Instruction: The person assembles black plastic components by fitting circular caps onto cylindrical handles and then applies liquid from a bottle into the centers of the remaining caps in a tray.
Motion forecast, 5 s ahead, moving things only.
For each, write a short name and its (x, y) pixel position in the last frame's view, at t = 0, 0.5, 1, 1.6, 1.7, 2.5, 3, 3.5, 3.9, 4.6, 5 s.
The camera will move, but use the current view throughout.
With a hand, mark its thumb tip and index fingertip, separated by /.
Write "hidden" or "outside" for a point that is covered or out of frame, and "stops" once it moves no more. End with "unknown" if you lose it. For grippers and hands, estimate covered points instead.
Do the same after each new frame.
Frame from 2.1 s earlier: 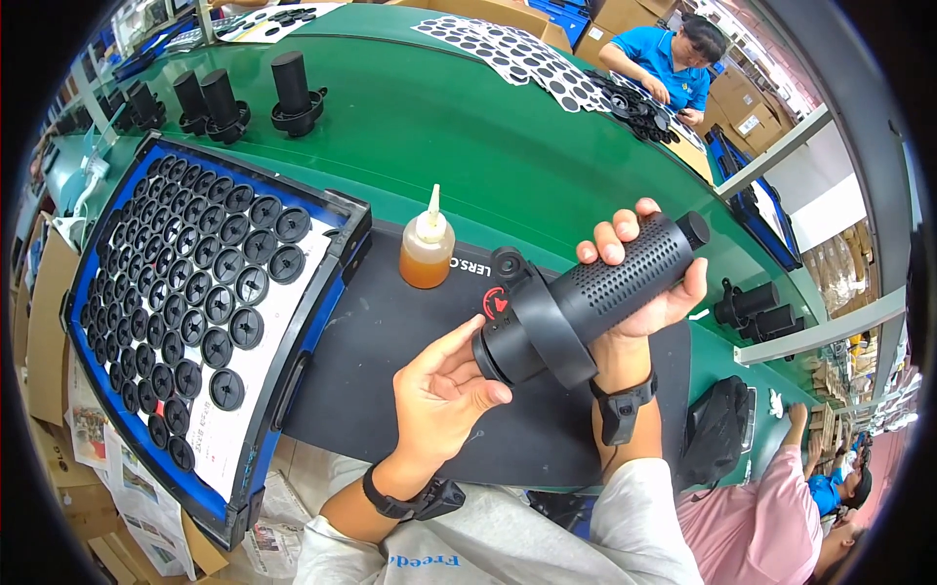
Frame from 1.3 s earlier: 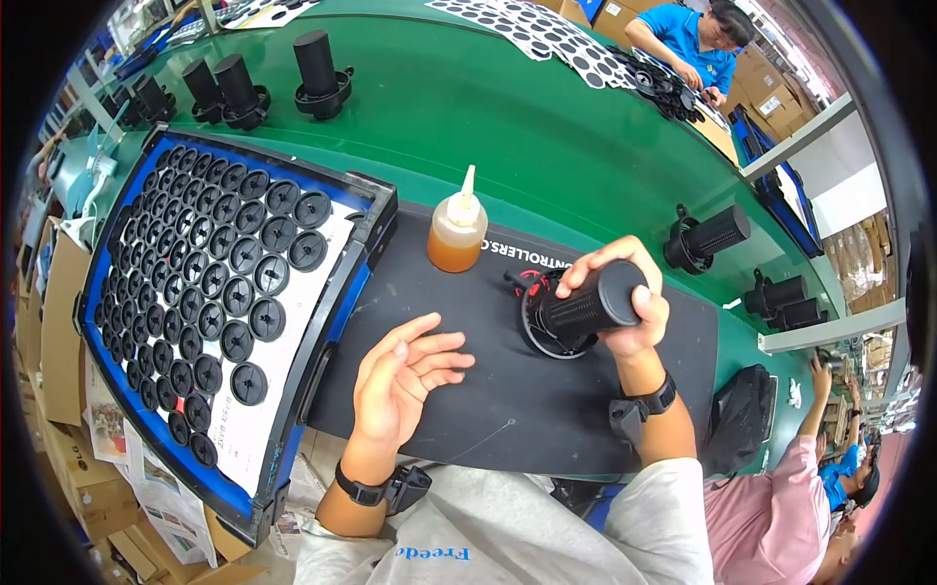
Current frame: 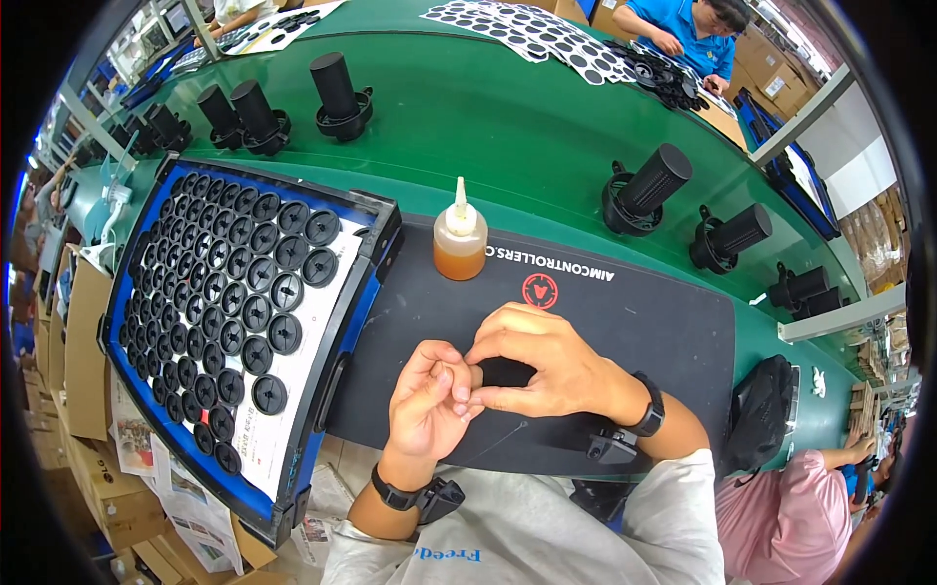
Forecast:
black cylindrical handle with ring mount: (340, 99) (340, 99) (340, 99) (340, 99) (340, 99) (340, 99) (340, 99) (340, 99) (340, 99) (413, 109) (537, 87)
round black plastic cap: (269, 395) (269, 395) (269, 395) (269, 395) (269, 395) (269, 395) (269, 395) (272, 390) (222, 400) (403, 466) (421, 421)
left hand: (439, 372)/(452, 353) (442, 372)/(452, 355) (417, 369)/(426, 357) (423, 352)/(389, 316) (419, 353)/(383, 318) (392, 340)/(411, 320) (337, 510)/(324, 489) (287, 412)/(251, 384) (257, 436)/(213, 393) (396, 488)/(406, 430) (404, 431)/(423, 385)
right hand: (479, 396)/(478, 358) (493, 387)/(491, 376) (502, 386)/(505, 378) (534, 366)/(544, 358) (546, 358)/(558, 351) (493, 301)/(499, 294) (514, 301)/(492, 270) (537, 307)/(522, 275) (549, 254)/(537, 227) (439, 101)/(437, 54) (565, 80)/(593, 54)

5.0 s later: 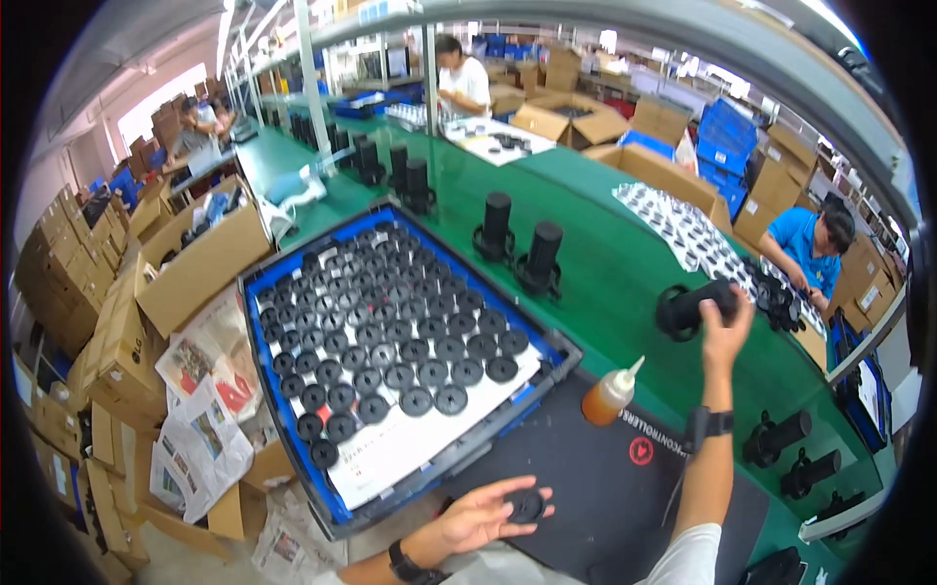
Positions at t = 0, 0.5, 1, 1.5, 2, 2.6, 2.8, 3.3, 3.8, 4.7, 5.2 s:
black cylindrical handle with ring mount: (695, 309) (774, 372) (770, 382) (743, 400) (705, 419) (626, 425) (655, 400) (704, 370) (732, 381) stops
round black plastic cap: (524, 506) (616, 471) (643, 450) (645, 452) (614, 463) hidden hidden hidden hidden hidden hidden
left hand: (511, 507)/(538, 482) (603, 477)/(626, 450) (643, 484)/(643, 420) (652, 477)/(643, 420) (609, 448)/(629, 447) (550, 507)/(565, 497) (541, 527)/(558, 506) (476, 483)/(504, 465) (496, 525)/(524, 485) (495, 388)/(493, 347) (495, 382)/(492, 341)
right hand: (710, 303)/(733, 285) (779, 386)/(810, 367) (779, 381)/(758, 352) (788, 396)/(763, 356) (776, 415)/(739, 368) (704, 434)/(680, 422) (747, 392)/(725, 376) (754, 345)/(740, 335) (767, 346)/(773, 333) (741, 341)/(751, 323) (732, 344)/(743, 324)

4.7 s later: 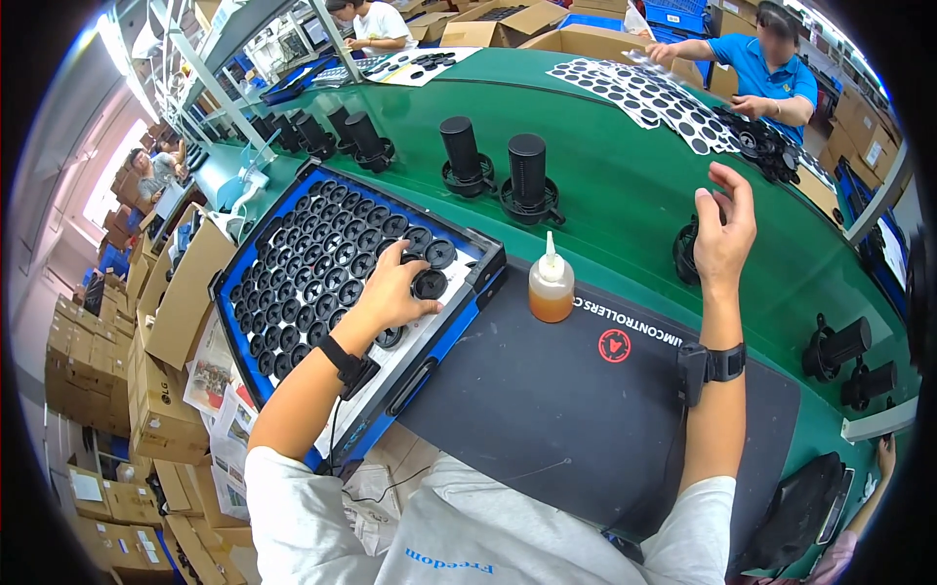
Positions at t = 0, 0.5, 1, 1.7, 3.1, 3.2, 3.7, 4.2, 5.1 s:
black cylindrical handle with ring mount: (527, 178) (527, 178) (527, 178) (654, 243) (628, 307) (640, 309) (635, 320) (628, 328) (657, 300)
round black plastic cap: (429, 284) (419, 283) (324, 476) (492, 390) (536, 358) (546, 364) (565, 376) (550, 374) hidden
left hand: (437, 308)/(425, 266) (430, 302)/(415, 262) (332, 511)/(327, 439) (509, 420)/(488, 354) (561, 397)/(514, 330) (567, 402)/(524, 336) (586, 410)/(553, 345) (566, 411)/(545, 339) (498, 430)/(497, 393)
right hand: (706, 190)/(714, 166) (693, 196)/(701, 169) (588, 199)/(589, 154) (724, 217)/(735, 172) (718, 254)/(669, 218) (735, 265)/(684, 215) (751, 276)/(697, 217) (748, 282)/(689, 235) (724, 255)/(692, 239)

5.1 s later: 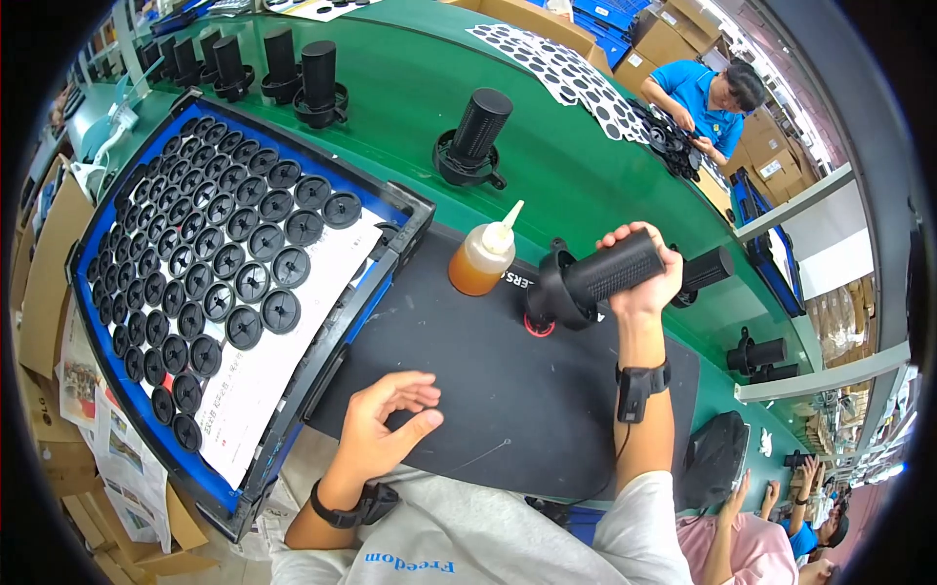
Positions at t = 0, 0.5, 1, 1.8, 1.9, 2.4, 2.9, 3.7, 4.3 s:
black cylindrical handle with ring mount: (593, 278) (606, 212) (706, 292) stops
black cylindrical handle with ring mount: (473, 137) (473, 137) (473, 137) (510, 162) (528, 164) (705, 311) (670, 318) (646, 320) (622, 325)
round black plastic cap: (280, 312) (280, 312) (280, 319) (332, 583) (349, 550) (521, 386) (543, 367) (535, 364) (516, 369)
left hand: (441, 423)/(432, 380) (310, 571)/(293, 500) (270, 347)/(291, 296) outside/(359, 560) (363, 582)/(360, 511) (530, 417)/(533, 333) (556, 411)/(526, 327) (554, 401)/(523, 316) (523, 382)/(521, 336)
right hand: (663, 245)/(632, 225) (651, 180)/(632, 162) (627, 175)/(635, 149) (515, 145)/(541, 124) (540, 139)/(570, 124) (746, 278)/(710, 229) (725, 273)/(681, 223) (709, 272)/(680, 230) (707, 279)/(680, 241)

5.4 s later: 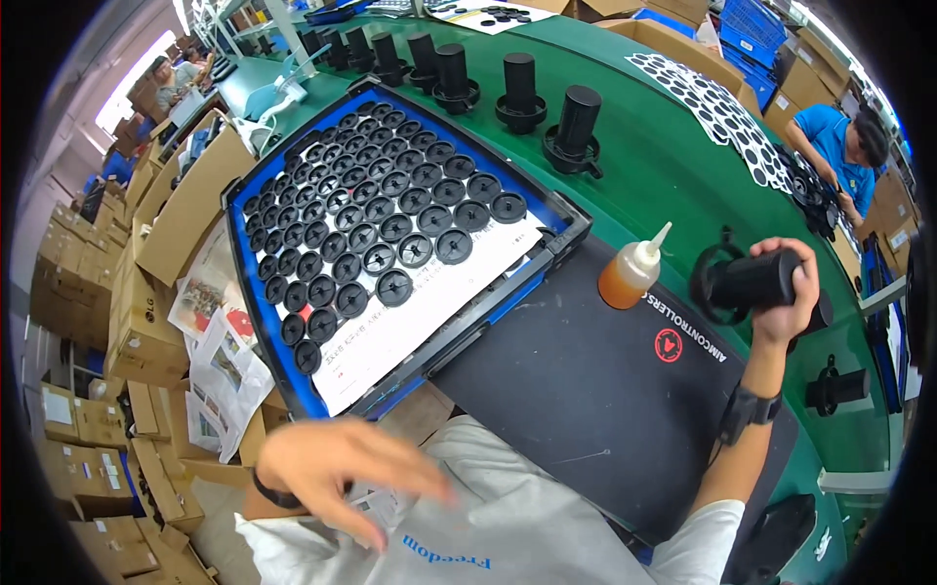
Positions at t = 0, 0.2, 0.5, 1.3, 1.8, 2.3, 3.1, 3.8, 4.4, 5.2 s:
black cylindrical handle with ring mount: (744, 281) (741, 271) (746, 276) (752, 279) (814, 357) stops
black cylindrical handle with ring mount: (574, 130) (574, 130) (574, 130) (574, 130) (574, 130) (614, 160) (823, 277) (787, 305) (745, 310) (711, 306)
round black plastic cap: (394, 288) (394, 288) (395, 287) (359, 318) (441, 444) (449, 440) (565, 375) (642, 353) (630, 346) hidden
left hand: (396, 525)/(454, 475) (393, 337)/(406, 284) (392, 309)/(393, 254) (363, 359)/(369, 294) (435, 480)/(446, 419) (463, 466)/(454, 423) (571, 408)/(583, 339) (650, 396)/(646, 304) (648, 389)/(628, 302) (602, 387)/(579, 302)
right hand: (795, 274)/(778, 247) (782, 252)/(774, 236) (773, 251)/(766, 238) (793, 254)/(786, 242) (709, 183)/(710, 146) (633, 176)/(621, 128) (855, 284)/(855, 239) (833, 280)/(805, 235) (814, 295)/(786, 241) (800, 321)/(765, 257)

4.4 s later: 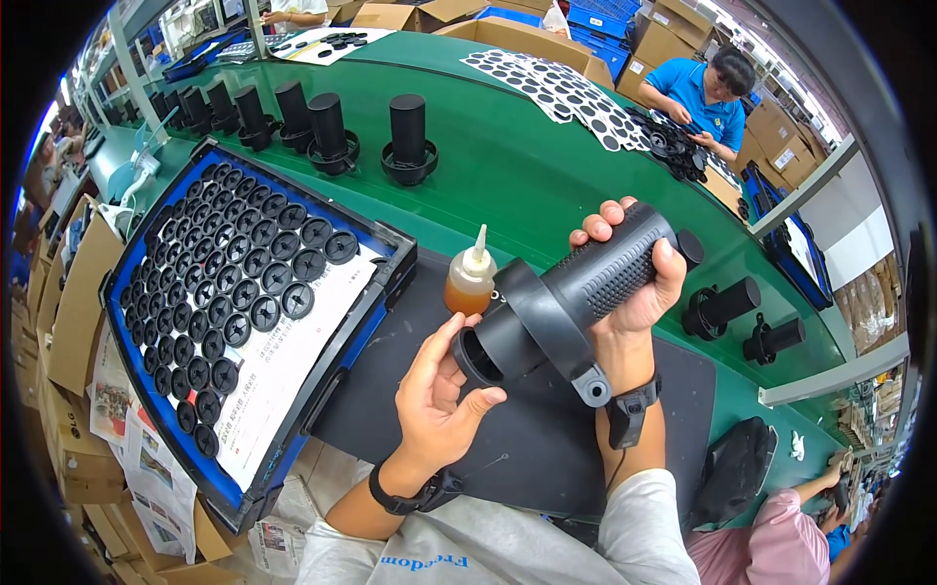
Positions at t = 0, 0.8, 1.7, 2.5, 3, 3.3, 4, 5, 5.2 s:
black cylindrical handle with ring mount: (568, 300) (498, 322) (478, 394) (609, 240) (584, 252) (584, 252) (584, 252) hidden hidden
black cylindrical handle with ring mount: (408, 139) (408, 139) (408, 139) (408, 139) (408, 139) (408, 139) (555, 157) (596, 300) (584, 310)
round black plastic cap: (206, 440) (206, 440) (206, 440) (204, 438) (285, 521) (379, 478) (380, 428) (505, 376) (498, 374)
left hand: (506, 395)/(461, 314) (460, 405)/(415, 326) (213, 465)/(182, 430) (218, 455)/(198, 426) (298, 540)/(272, 483) (380, 489)/(379, 458) (358, 424)/(385, 392) (484, 387)/(503, 333) (485, 383)/(496, 333)
right hand: (672, 248)/(626, 202) (654, 285)/(597, 229) (595, 332)/(551, 318) (660, 199)/(649, 186) (569, 157)/(562, 144) (474, 160)/(470, 117) (618, 144)/(653, 133) (710, 252)/(663, 198) (720, 270)/(674, 203)

